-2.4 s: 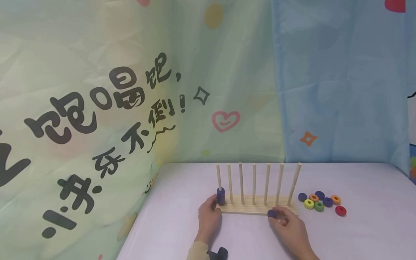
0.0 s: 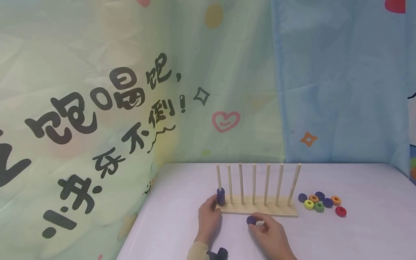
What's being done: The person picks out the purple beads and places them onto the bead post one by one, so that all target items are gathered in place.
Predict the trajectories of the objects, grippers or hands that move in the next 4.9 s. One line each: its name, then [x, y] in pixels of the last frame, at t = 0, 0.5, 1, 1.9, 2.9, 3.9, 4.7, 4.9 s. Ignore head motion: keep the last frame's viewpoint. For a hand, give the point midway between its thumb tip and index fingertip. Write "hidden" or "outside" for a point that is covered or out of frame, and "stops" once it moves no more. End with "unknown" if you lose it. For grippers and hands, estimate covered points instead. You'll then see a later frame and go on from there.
purple bead: [252, 220] [250, 213] [249, 202] [237, 173] [223, 161] [221, 187] stops
right hand: [254, 217] [252, 211] [251, 201] [239, 172] [226, 160] [224, 163] [240, 186] [245, 191]

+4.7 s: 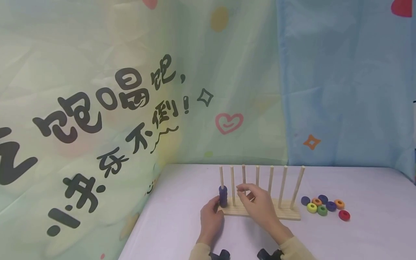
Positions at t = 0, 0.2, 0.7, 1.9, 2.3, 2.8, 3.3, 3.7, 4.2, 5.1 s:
purple bead: [306, 201] [306, 201] [306, 201] [306, 201] [306, 201] [306, 201] [303, 202] [302, 206] [302, 208] [306, 219]
right hand: [242, 189] [247, 194] [263, 206] [296, 202] [302, 199] [305, 198] [305, 199] [302, 200] [302, 203] [307, 213]

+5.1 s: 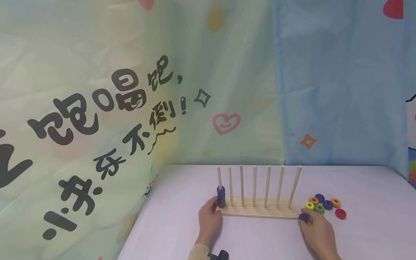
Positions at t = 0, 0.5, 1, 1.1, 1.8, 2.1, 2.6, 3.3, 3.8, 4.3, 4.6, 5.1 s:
purple bead: [304, 217] [304, 221] [298, 219] [296, 219] [291, 218] [287, 218] [283, 219] [270, 223] [261, 227] [260, 226] [258, 222] [254, 213]
right hand: [304, 212] [306, 216] [299, 215] [298, 215] [292, 215] [289, 215] [284, 215] [272, 220] [263, 225] [263, 223] [260, 219] [255, 209]

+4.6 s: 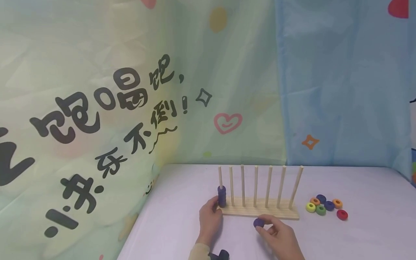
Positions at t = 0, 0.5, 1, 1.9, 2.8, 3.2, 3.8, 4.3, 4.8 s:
purple bead: [259, 222] [255, 213] [251, 201] [243, 186] [239, 184] [234, 177] [226, 165] [221, 164] [220, 165]
right hand: [261, 220] [256, 209] [253, 198] [246, 184] [241, 182] [236, 176] [230, 165] [225, 161] [223, 164]

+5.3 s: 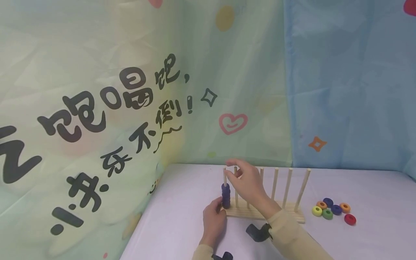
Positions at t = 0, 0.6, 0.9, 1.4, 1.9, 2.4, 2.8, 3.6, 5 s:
right hand: [230, 166] [247, 182] [255, 189] [273, 192] [286, 191] [306, 189] [326, 190] [346, 199] [337, 206]

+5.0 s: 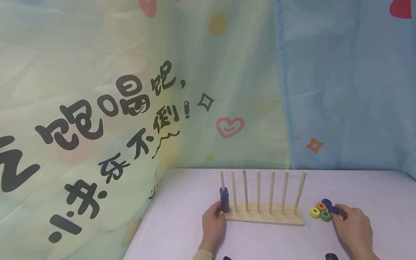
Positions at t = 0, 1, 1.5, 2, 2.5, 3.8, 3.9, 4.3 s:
purple bead: [334, 211] [337, 206] [331, 198] [317, 193] [306, 192] [304, 192] [303, 192] [291, 194]
right hand: [337, 207] [341, 204] [334, 196] [320, 191] [307, 190] [304, 188] [303, 188] [290, 191]

